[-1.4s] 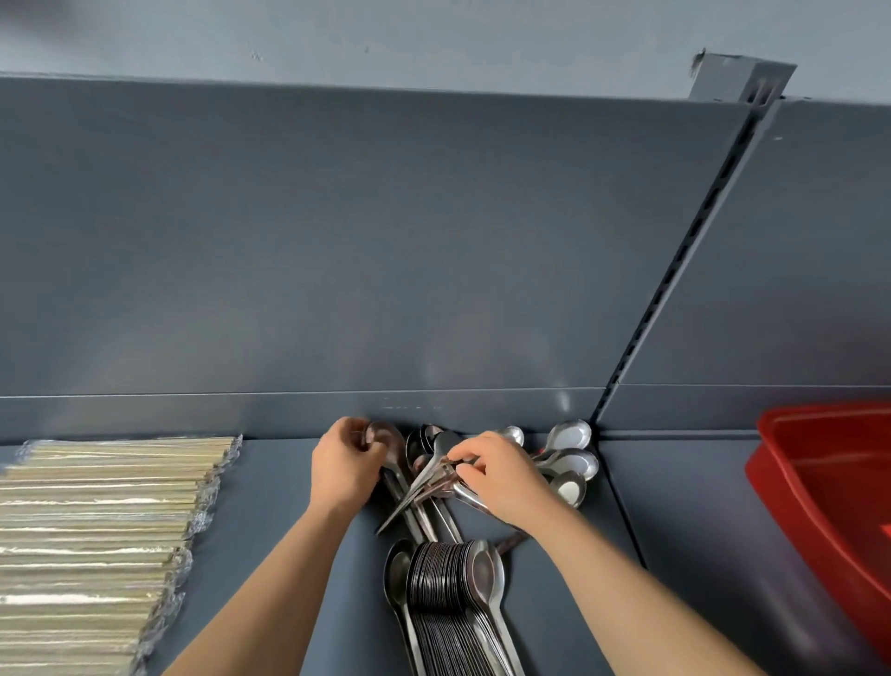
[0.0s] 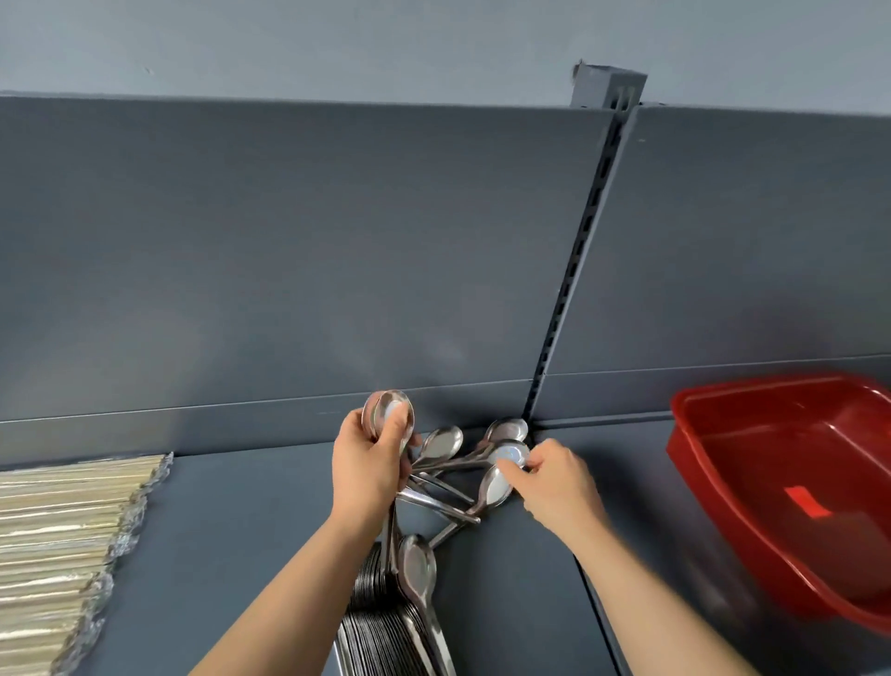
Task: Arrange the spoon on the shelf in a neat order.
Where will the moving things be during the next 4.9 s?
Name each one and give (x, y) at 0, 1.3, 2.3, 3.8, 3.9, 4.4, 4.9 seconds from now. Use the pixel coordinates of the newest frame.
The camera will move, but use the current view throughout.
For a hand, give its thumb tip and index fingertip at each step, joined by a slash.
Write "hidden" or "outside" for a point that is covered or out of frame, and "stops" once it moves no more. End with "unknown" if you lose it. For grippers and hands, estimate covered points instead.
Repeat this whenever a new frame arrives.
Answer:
small bunch of steel spoons: (390, 460) (415, 470) (414, 485) (342, 500) (330, 510) (288, 516) (303, 484)
steel spoon: (484, 461) (499, 415) hidden hidden hidden hidden hidden
steel spoon: (375, 480) (375, 480) (375, 480) (375, 480) (375, 480) (362, 504) (356, 447)
left hand: (401, 409)/(398, 426) (411, 426)/(431, 433) (417, 459)/(425, 472) (382, 446)/(385, 464) (356, 463)/(362, 477) (328, 481)/(320, 485) (332, 446)/(341, 458)
right hand: (504, 462)/(527, 480) (555, 399)/(550, 404) (531, 408)/(525, 414) (391, 416)/(388, 422) (389, 425)/(382, 430) (405, 481)/(384, 449) (396, 410)/(385, 411)

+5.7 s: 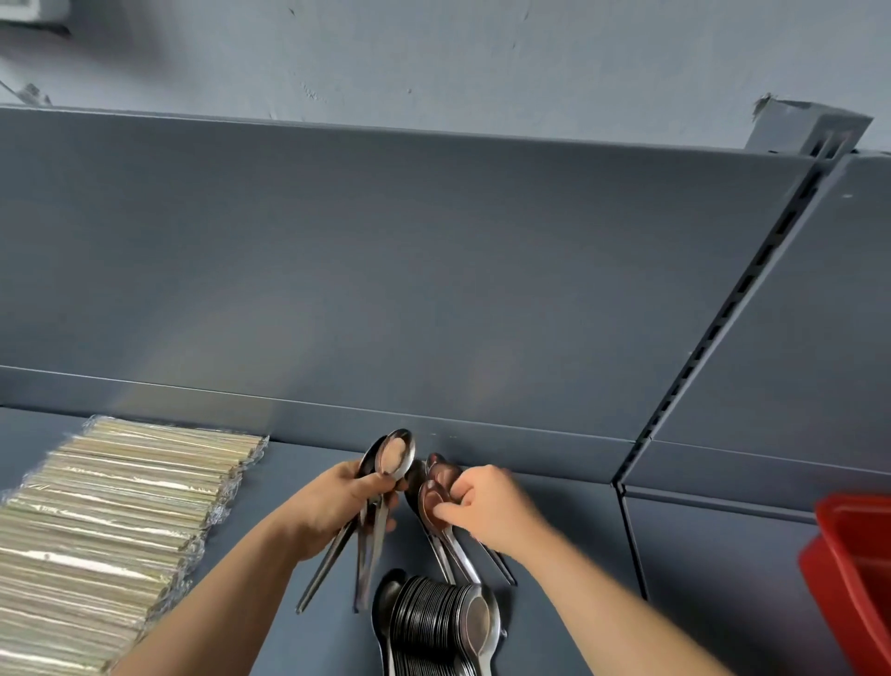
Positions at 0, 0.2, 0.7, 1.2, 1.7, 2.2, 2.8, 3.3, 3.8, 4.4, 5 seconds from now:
small bunch of steel spoons: (368, 509) (363, 505) (410, 481) (414, 444) (415, 464) (384, 524) (413, 514) (406, 532) (370, 529) (441, 529) (517, 618)
steel spoon: (445, 530) (445, 527) (446, 471) hidden hidden hidden hidden hidden hidden hidden hidden
steel spoon: hidden hidden hidden hidden hidden (455, 496) (455, 496) (421, 487) (425, 515) hidden hidden
left hand: (399, 473)/(404, 491) (388, 468)/(399, 485) (445, 439)/(441, 454) (394, 398)/(406, 392) (406, 400)/(408, 410) (374, 445)/(376, 462) (405, 451)/(407, 457) (406, 460)/(406, 466) (350, 468)/(360, 455) (436, 452)/(440, 450) (539, 529)/(534, 498)
right hand: (434, 504)/(474, 516) (444, 498)/(455, 508) (447, 428)/(452, 441) (419, 505)/(428, 503) (445, 491)/(429, 510) (497, 498)/(497, 498) (474, 489)/(476, 503) (464, 511)/(452, 516) (448, 537)/(451, 534) (458, 507)/(464, 528) (495, 587)/(517, 566)

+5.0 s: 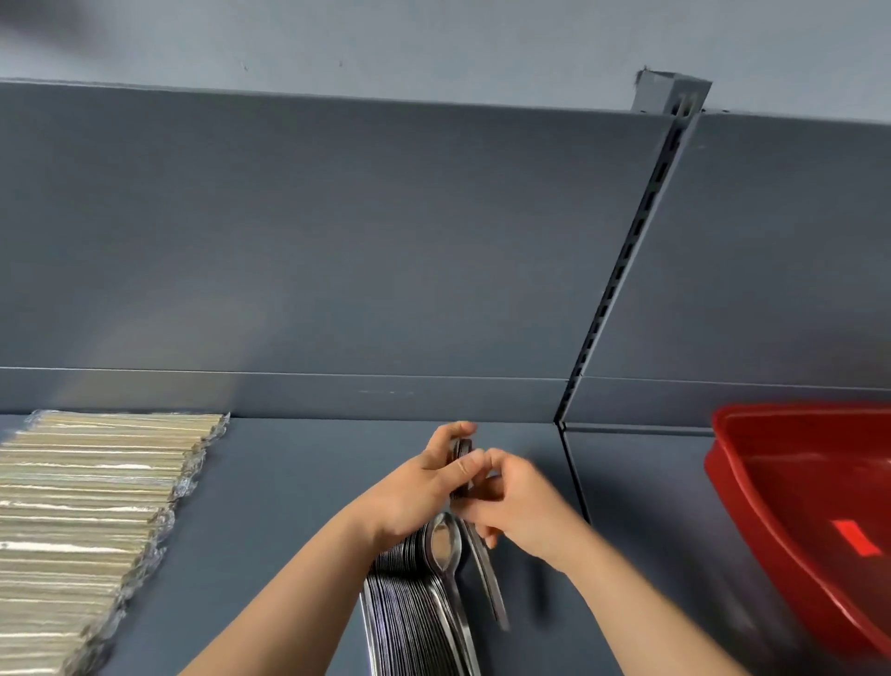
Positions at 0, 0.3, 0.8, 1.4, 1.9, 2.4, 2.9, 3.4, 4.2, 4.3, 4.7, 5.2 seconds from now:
small bunch of steel spoons: (473, 530) (481, 586) (475, 626) hidden hidden hidden hidden hidden hidden hidden hidden hidden
large stack of nested steel spoons: (415, 597) (415, 597) (432, 611) (452, 618) (447, 616) (450, 615) (451, 616) (455, 617) stops
left hand: (486, 450)/(482, 430) (421, 503)/(401, 455) (423, 519)/(427, 494) (453, 520)/(457, 520) (443, 535)/(449, 512) (448, 530)/(445, 501) (451, 552)/(454, 506) (446, 547)/(449, 506) (453, 553)/(453, 508) (450, 555)/(455, 510) (452, 559)/(456, 511) (445, 549)/(441, 489)
right hand: (453, 509)/(472, 490) (454, 559)/(474, 531) (444, 584)/(454, 579) (448, 617)/(454, 575) (448, 640)/(448, 587) (465, 631)/(460, 590) (467, 637)/(460, 603) (475, 629)/(470, 595) (473, 577)/(492, 574) (475, 578)/(500, 577) (486, 591)/(503, 590) (462, 578)/(484, 589)

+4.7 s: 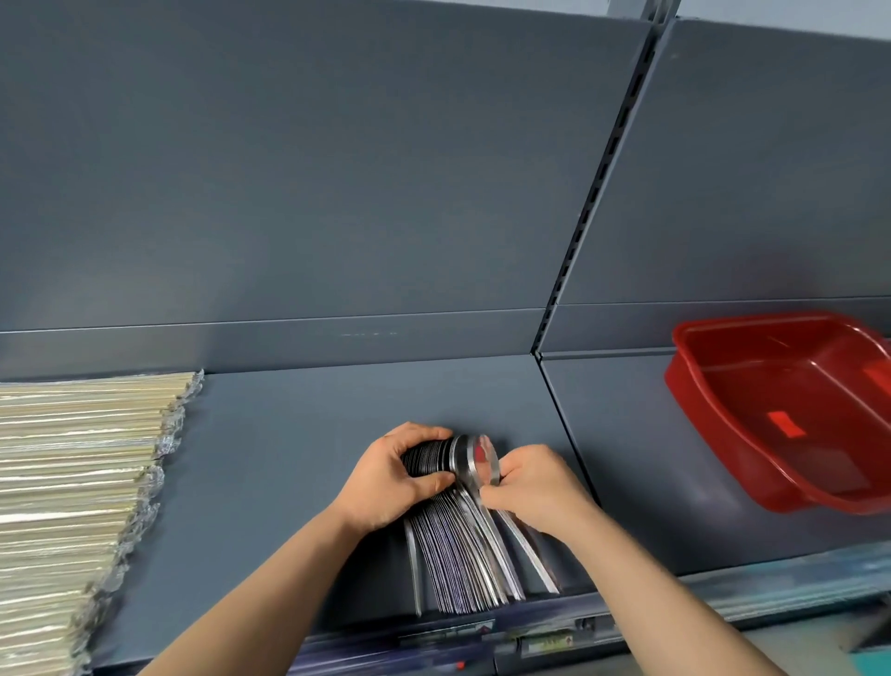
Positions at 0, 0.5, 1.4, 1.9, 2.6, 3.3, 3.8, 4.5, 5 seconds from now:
steel spoon: hidden hidden hidden (408, 504) (376, 491) (500, 499) (509, 504) (515, 505) hidden
left hand: (453, 476)/(452, 434) (445, 468)/(436, 417) (399, 495)/(399, 454) (414, 521)/(399, 470) (351, 435)/(343, 459) (426, 467)/(402, 449) (423, 486)/(402, 463) (425, 490)/(409, 456) (434, 467)/(421, 434)
right hand: (487, 500)/(500, 498) (464, 492)/(484, 500) (480, 494)/(480, 464) (480, 522)/(480, 472) (502, 471)/(501, 456) (492, 462)/(499, 456) (483, 470)/(497, 463) (484, 501)/(524, 489) (493, 483)/(489, 448)

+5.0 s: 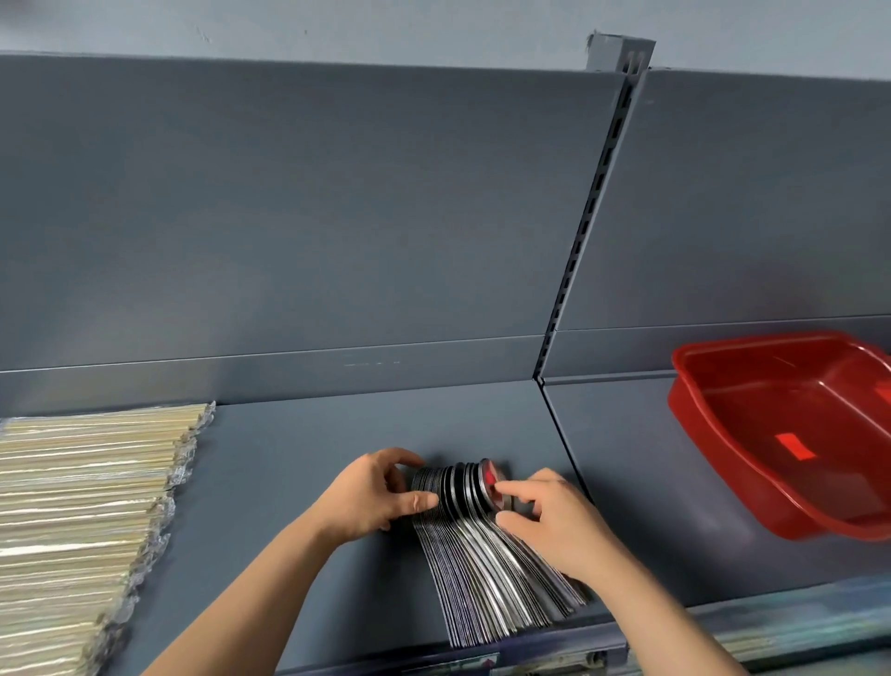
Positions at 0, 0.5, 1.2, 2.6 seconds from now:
left hand: (437, 495)/(424, 462) (450, 488)/(434, 453) (436, 491)/(424, 466) (447, 448)/(462, 452)
right hand: (495, 510)/(491, 475) (506, 529)/(497, 496) (514, 524)/(506, 509) (525, 534)/(514, 518)

